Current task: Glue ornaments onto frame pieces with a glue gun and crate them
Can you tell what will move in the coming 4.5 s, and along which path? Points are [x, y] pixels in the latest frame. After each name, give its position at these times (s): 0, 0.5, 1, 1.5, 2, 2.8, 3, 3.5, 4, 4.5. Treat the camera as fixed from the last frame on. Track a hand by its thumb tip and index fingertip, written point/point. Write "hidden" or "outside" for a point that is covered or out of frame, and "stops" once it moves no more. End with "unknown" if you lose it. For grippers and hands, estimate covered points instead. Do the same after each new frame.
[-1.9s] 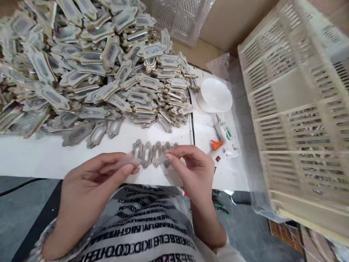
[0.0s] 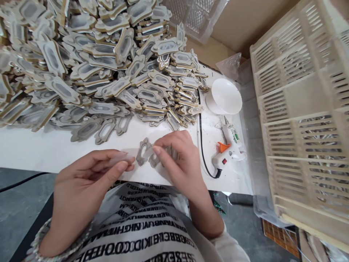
stack of clear plastic inserts: [121, 158] [112, 157] [132, 162] [132, 156] [134, 155] hidden hidden hidden hidden hidden
left hand: [128, 161]/[122, 156] [121, 160]/[113, 155] [140, 166]/[133, 159] [135, 158]/[130, 154] [140, 157]/[135, 153] [134, 161]/[140, 158] [135, 162]/[141, 158] [140, 164]/[142, 160] [156, 167]/[158, 162] [162, 165]/[164, 153]
right hand: [153, 145]/[149, 154] [143, 147]/[143, 149] [141, 160]/[141, 166] [178, 149]/[177, 156] [165, 150]/[170, 153] [188, 148]/[187, 155] [184, 149]/[183, 155] [178, 145]/[179, 145] [195, 156]/[189, 162] [187, 149]/[184, 151]

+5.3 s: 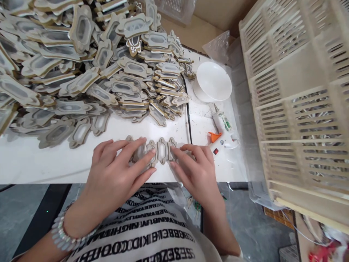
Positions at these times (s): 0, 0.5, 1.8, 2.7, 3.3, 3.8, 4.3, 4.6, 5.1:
white hot glue gun: [223, 127] [223, 127] [234, 131] [322, 146] [228, 133] [238, 127] [256, 126] [209, 151] [210, 150]
ornate metal label frame: [162, 150] [162, 150] [162, 150] [162, 150] [178, 159] [183, 154] [157, 121] [146, 116] [147, 119]
left hand: [149, 165]/[154, 154] [142, 166]/[147, 157] [220, 150]/[226, 150] [162, 164]/[161, 140] [170, 164]/[167, 159] [179, 162]/[170, 129] [157, 123]/[154, 112] [147, 116]/[141, 105] unknown
right hand: [174, 160]/[170, 148] [156, 168]/[159, 152] [223, 171]/[219, 178] [247, 147]/[246, 144] [191, 148]/[192, 141] [192, 145]/[201, 129] [207, 133]/[204, 128] [197, 140]/[189, 140] [195, 145]/[189, 141]

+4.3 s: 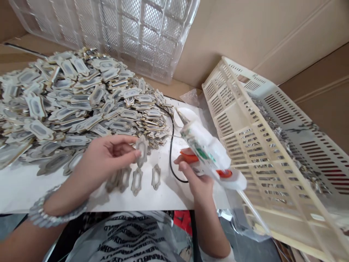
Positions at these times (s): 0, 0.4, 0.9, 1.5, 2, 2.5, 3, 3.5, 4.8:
white hot glue gun: [208, 154] [181, 174] [180, 173] [173, 174] [173, 174] [175, 173] [180, 175] [169, 176] [171, 172]
ornate metal label frame: [142, 151] [134, 148] [134, 150] [134, 152] [134, 152] [134, 152] [130, 146] [130, 144] [130, 140]
left hand: [142, 152]/[140, 144] [134, 148]/[132, 139] unknown
right hand: [177, 160]/[177, 156] [174, 166]/[167, 166] [173, 170]/[167, 167] [170, 171]/[162, 170] [170, 171]/[162, 168] [170, 170]/[163, 168] [172, 174]/[166, 172] [167, 177]/[160, 175] [173, 168]/[167, 170]

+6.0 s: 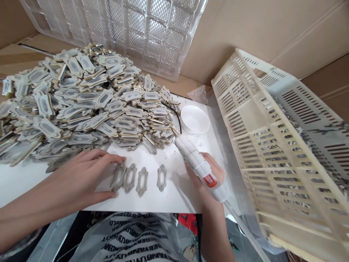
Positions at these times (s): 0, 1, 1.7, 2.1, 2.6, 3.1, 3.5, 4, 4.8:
white hot glue gun: [198, 164] [180, 184] [181, 180] [184, 188] [180, 188] [180, 188] [179, 188] [179, 181] [189, 173]
ornate metal label frame: [118, 177] [135, 163] [134, 164] [128, 156] [127, 155] [127, 155] [127, 154] [124, 154] [100, 150]
left hand: [112, 187]/[120, 162] [139, 172]/[139, 145] [138, 175]/[139, 148] [136, 164]/[137, 138] [136, 162]/[133, 153] [135, 160]/[129, 156] [133, 158]/[128, 157] [132, 160]/[128, 148] [104, 159]/[99, 136]
right hand: [189, 163]/[188, 167] [175, 177]/[170, 179] [178, 176]/[171, 176] [178, 182]/[172, 182] [177, 184]/[170, 185] [176, 183]/[170, 186] [175, 182]/[170, 185] [178, 176]/[173, 180] [187, 170]/[182, 172]

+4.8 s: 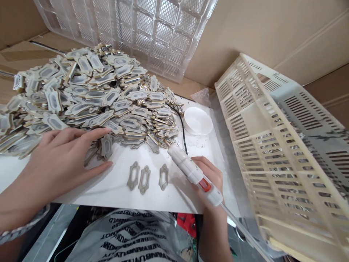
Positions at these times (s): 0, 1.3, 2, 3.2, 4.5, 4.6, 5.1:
white hot glue gun: [192, 172] [187, 182] [187, 181] [185, 185] [183, 179] [184, 178] [188, 174]
ornate metal label frame: [134, 176] [151, 151] [152, 155] [147, 146] [142, 146] [134, 144] [105, 145]
left hand: [108, 155]/[105, 133] [152, 158]/[151, 134] [155, 161]/[152, 140] [154, 153]/[136, 154] [143, 150]/[131, 152] [137, 151]/[121, 146] [104, 150]/[100, 132]
right hand: [190, 169]/[184, 172] [181, 176]/[177, 176] [182, 175]/[178, 176] [180, 178]/[176, 182] [183, 175]/[178, 179] [185, 173]/[180, 176] [189, 171]/[181, 173]

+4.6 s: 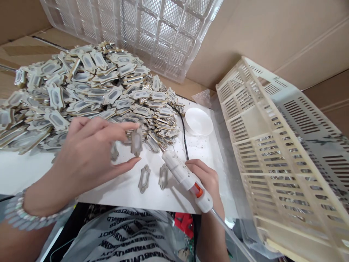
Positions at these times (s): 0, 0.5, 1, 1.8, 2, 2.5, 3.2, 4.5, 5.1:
white hot glue gun: [184, 178] [188, 174] [189, 175] [187, 182] [187, 183] [186, 183] [188, 184] [184, 185] [187, 175]
ornate metal label frame: [136, 143] [105, 143] [106, 141] hidden hidden hidden hidden hidden hidden
ornate metal label frame: [144, 179] [144, 179] [144, 179] [150, 151] [154, 154] [154, 156] [149, 147] [147, 144] [128, 150]
left hand: [138, 149]/[122, 144] [105, 148]/[101, 130] [133, 181]/[139, 158] [154, 160]/[148, 142] [159, 165]/[152, 141] [160, 167]/[149, 145] [152, 155]/[150, 135] [150, 148]/[141, 150] [128, 153]/[125, 138]

